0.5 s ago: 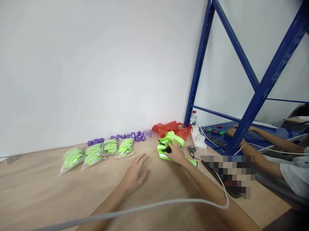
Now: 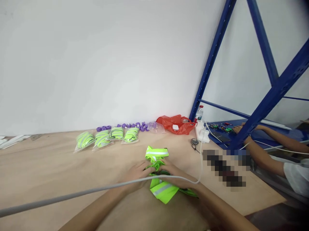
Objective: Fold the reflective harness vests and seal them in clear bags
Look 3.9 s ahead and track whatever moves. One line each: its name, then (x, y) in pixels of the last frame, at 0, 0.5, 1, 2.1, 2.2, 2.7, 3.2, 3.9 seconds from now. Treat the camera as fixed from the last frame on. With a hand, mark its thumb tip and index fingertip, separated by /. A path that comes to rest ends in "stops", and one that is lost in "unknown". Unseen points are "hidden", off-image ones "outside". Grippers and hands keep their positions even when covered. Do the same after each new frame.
neon green reflective harness vest: (158, 172) (143, 206) (134, 220) (125, 185) (120, 192) (119, 198) (121, 194) (133, 184)
left hand: (151, 174)/(156, 171) (134, 210)/(142, 208) (107, 225)/(127, 219) (52, 188)/(59, 192) (62, 191)/(65, 203) (105, 178)/(105, 173) (121, 170)/(124, 154) (125, 183)/(128, 156)
right hand: (157, 178)/(155, 175) (147, 219)/(139, 198) (135, 226)/(125, 213) (181, 165)/(180, 167) (179, 175)/(180, 183) (160, 173)/(155, 171) (135, 179)/(134, 171) (157, 150)/(156, 140)

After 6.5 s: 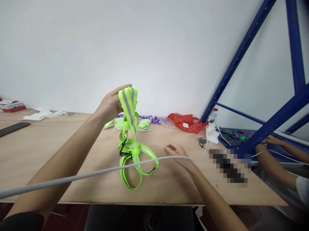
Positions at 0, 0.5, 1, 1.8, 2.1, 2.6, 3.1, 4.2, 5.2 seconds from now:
neon green reflective harness vest: (131, 141) (138, 146) (140, 149) (164, 172) (162, 172) (155, 168) (140, 149) (145, 157) (146, 155)
left hand: (129, 93)/(131, 87) (145, 100)/(150, 94) (140, 110)/(145, 103) (123, 159)/(133, 155) (119, 155)/(120, 156) (111, 154)/(108, 151) (72, 124)/(68, 125) (140, 145)/(146, 143) (139, 138)/(141, 136)
right hand: (164, 148)/(165, 152) (135, 148)/(134, 142) unknown

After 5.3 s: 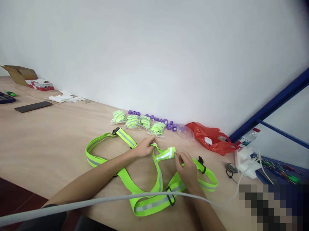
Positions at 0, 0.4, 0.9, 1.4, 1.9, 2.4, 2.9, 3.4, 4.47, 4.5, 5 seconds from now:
neon green reflective harness vest: (155, 168) (155, 172) (151, 168) (150, 169) (151, 168) (151, 165) (149, 163) (147, 163) (156, 168) stops
left hand: (152, 147)/(157, 145) (153, 150)/(160, 149) (154, 137)/(154, 136) (153, 136)/(155, 135) (154, 149)/(156, 149) (152, 150)/(158, 146) (152, 144)/(153, 139) (149, 148)/(152, 137) (129, 170)/(128, 167) (126, 174)/(124, 171) (122, 201)/(124, 180)
right hand: (176, 155)/(172, 154) (170, 161)/(168, 160) (175, 156)/(175, 159) (171, 160)/(170, 163) (172, 160)/(171, 164) (173, 161)/(170, 159) (178, 160)/(176, 156) (178, 207)/(170, 191) (200, 207)/(196, 202) (199, 206)/(195, 202) (201, 215)/(199, 203)

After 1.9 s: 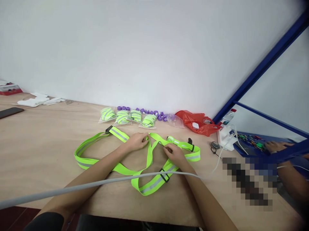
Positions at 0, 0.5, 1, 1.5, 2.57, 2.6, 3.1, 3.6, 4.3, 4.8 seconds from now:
neon green reflective harness vest: (146, 158) (146, 156) (144, 154) (142, 155) (151, 157) (151, 157) (151, 157) stops
left hand: (147, 141)/(149, 140) (146, 142)/(151, 137) (145, 136)/(146, 131) (143, 141)/(144, 129) (124, 164)/(123, 162) (122, 168)/(120, 166) (122, 193)/(122, 174) (125, 190)/(122, 168) (127, 183)/(125, 163) (127, 183)/(129, 161)
right hand: (165, 148)/(164, 151) (166, 148)/(163, 147) (171, 146)/(169, 143) (173, 186)/(166, 175) (192, 182)/(188, 179) (191, 181)/(187, 179) (192, 187)/(190, 179) stops

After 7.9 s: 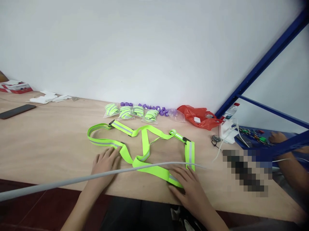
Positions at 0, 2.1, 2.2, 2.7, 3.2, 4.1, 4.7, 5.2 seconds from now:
neon green reflective harness vest: (146, 151) (138, 152) (137, 152) (143, 153) (143, 152) (141, 153) (142, 156) (140, 152)
right hand: (172, 182)/(167, 171) (191, 138)/(193, 137) (194, 135)/(195, 131) (197, 141)/(199, 134) (196, 139)/(196, 137) (205, 140)/(204, 142) (205, 140)/(203, 141) (204, 143)/(205, 145)

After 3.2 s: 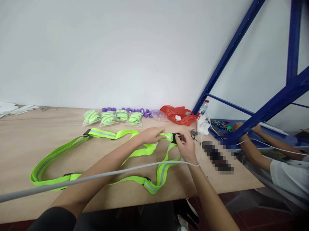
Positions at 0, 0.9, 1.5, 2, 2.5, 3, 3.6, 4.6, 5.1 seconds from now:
neon green reflective harness vest: (128, 156) (125, 158) (127, 161) (124, 157) (123, 157) (123, 157) (123, 161) (127, 157) (123, 162)
left hand: (165, 137)/(162, 137) (158, 133)/(158, 136) (158, 154)/(165, 144) (146, 139)/(152, 133) (146, 132)/(151, 127) (148, 124)/(152, 118) (149, 117)/(154, 111) (150, 114)/(155, 107) (154, 141)/(153, 139)
right hand: (175, 135)/(176, 133) (182, 135)/(182, 137) (182, 135)/(182, 137) (182, 138)/(184, 139) (183, 138)/(184, 139) (186, 137)/(170, 141) (167, 148)/(168, 145) (156, 182)/(152, 183) (156, 180)/(153, 180)

